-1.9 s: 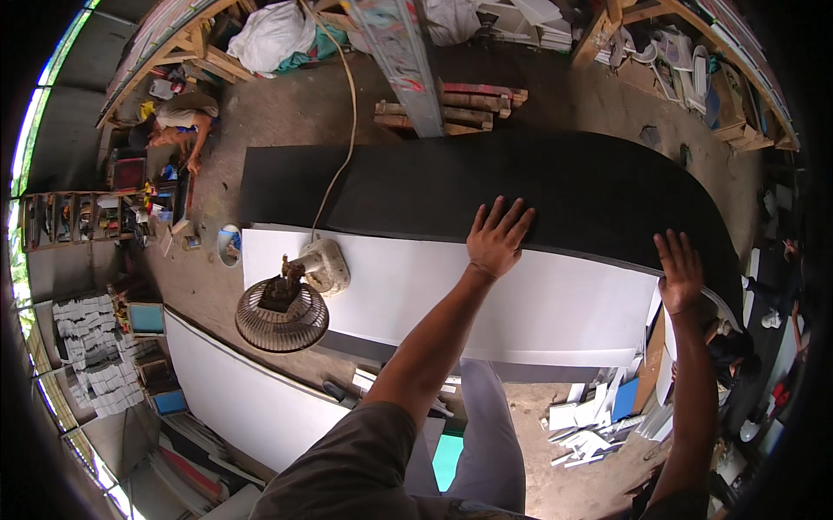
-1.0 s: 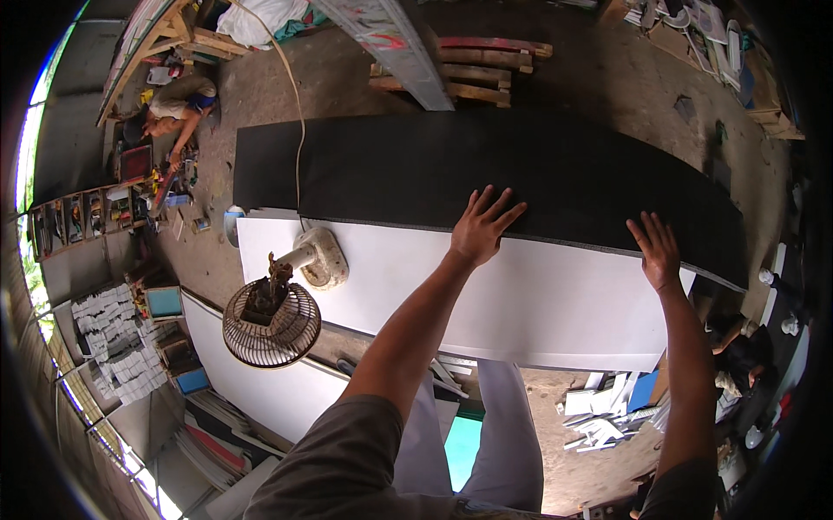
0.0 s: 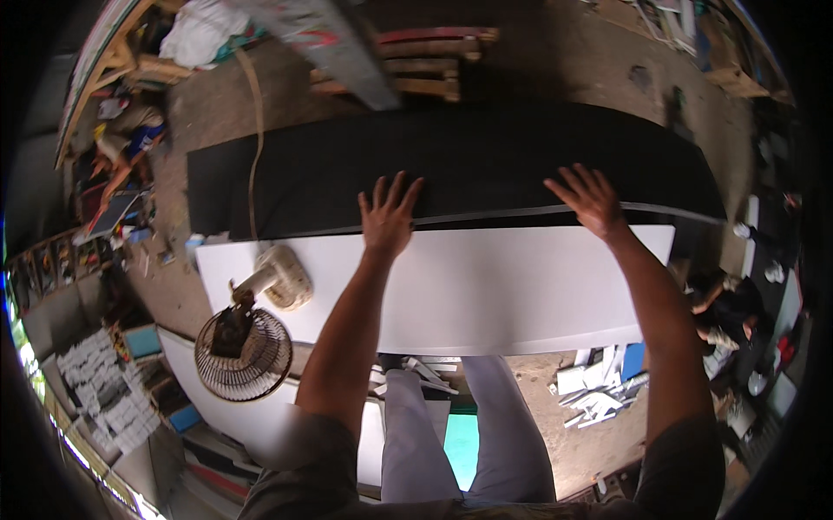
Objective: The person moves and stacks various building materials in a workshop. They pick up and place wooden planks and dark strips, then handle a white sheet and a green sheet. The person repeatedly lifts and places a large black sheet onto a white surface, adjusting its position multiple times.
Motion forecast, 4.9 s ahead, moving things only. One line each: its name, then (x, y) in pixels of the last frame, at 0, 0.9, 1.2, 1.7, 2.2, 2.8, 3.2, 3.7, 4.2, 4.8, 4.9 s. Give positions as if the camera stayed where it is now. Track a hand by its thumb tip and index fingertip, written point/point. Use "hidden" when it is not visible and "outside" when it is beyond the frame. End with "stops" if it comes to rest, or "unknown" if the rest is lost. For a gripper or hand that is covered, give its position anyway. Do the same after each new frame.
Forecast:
bunch of long black foam sheets: (456, 159) (527, 165) (499, 161) (455, 169) (473, 164) (520, 173) (573, 175) (574, 178) (525, 164) (479, 168) (480, 167)
left hand: (403, 219)/(419, 179) (389, 227)/(397, 179) (376, 213)/(404, 181) (369, 220)/(384, 178) (375, 218)/(400, 179) (400, 230)/(390, 174) (460, 218)/(462, 160) (468, 210)/(465, 150) (445, 229)/(425, 163) (449, 239)/(438, 169) (449, 239)/(441, 169)
right hand: (579, 193)/(550, 179) (530, 228)/(546, 236) (613, 187)/(607, 203) (591, 199)/(589, 203) (559, 189)/(577, 187) (539, 139)/(559, 114) (666, 190)/(689, 202) (666, 193)/(683, 199) (638, 187)/(648, 191) (552, 146)/(570, 104) (544, 142)/(561, 100)

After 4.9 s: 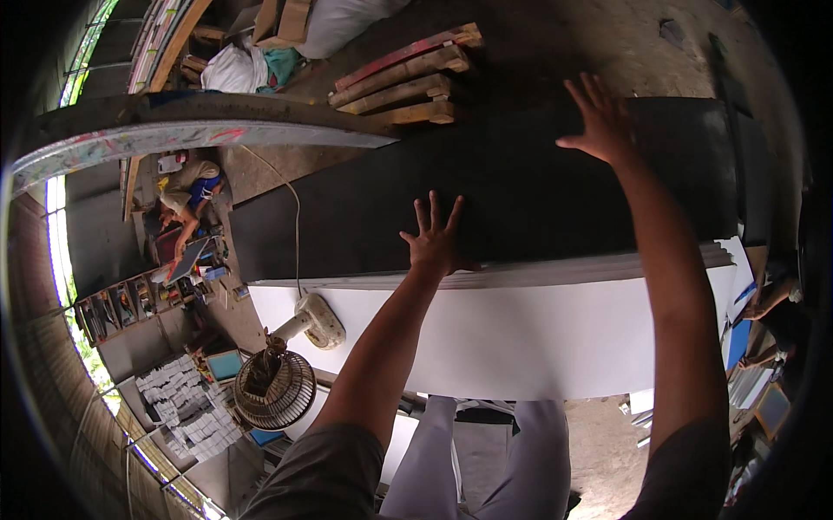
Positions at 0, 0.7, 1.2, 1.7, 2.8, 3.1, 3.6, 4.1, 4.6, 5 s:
bunch of long black foam sheets: (488, 192) (453, 201) (491, 191) stops
bunch of long black foam sheets: hidden hidden hidden (490, 462) (490, 462) (490, 462) (493, 463) (486, 482) (477, 484) (473, 484)
left hand: (479, 271)/(460, 197) (481, 265)/(470, 198) (526, 268)/(512, 244) (501, 395)/(503, 380) (449, 445)/(474, 447) unknown
right hand: (571, 141)/(578, 85) (551, 196)/(563, 137) (532, 273)/(556, 241) (495, 406)/(531, 398) (462, 462)/(475, 463) (470, 463)/(482, 463) (470, 466)/(483, 464) (472, 487)/(481, 487) (469, 486)/(475, 487) (470, 494)/(475, 492)

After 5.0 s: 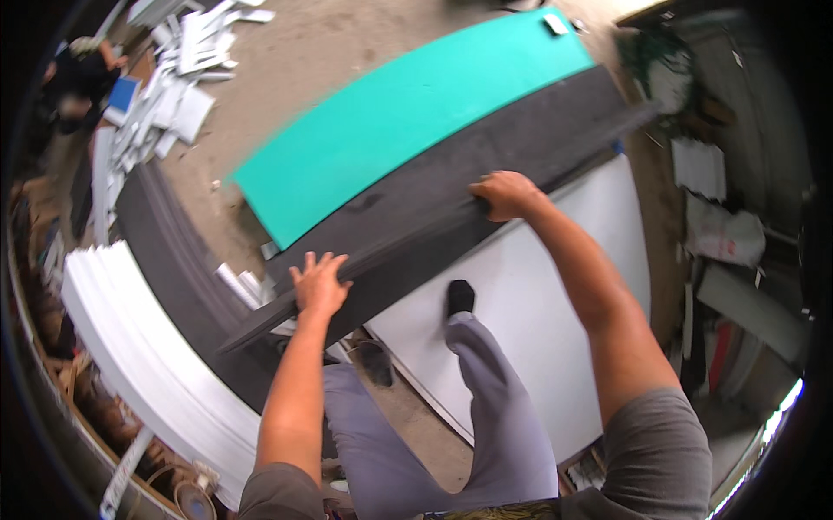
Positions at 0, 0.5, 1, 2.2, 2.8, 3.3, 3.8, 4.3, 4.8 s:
bunch of long black foam sheets: (429, 234) (420, 274) (250, 344) (61, 397) (95, 403) (128, 400) (125, 379) (127, 377) (139, 391)
left hand: (345, 280)/(339, 261) (362, 307)/(359, 289) (231, 377)/(220, 357) (113, 436)/(103, 438) (137, 430)/(133, 434) (151, 413)/(141, 414) (169, 416)/(152, 408) stops
right hand: (490, 207)/(481, 198) (524, 245)/(500, 236) (483, 270)/(432, 259) unknown

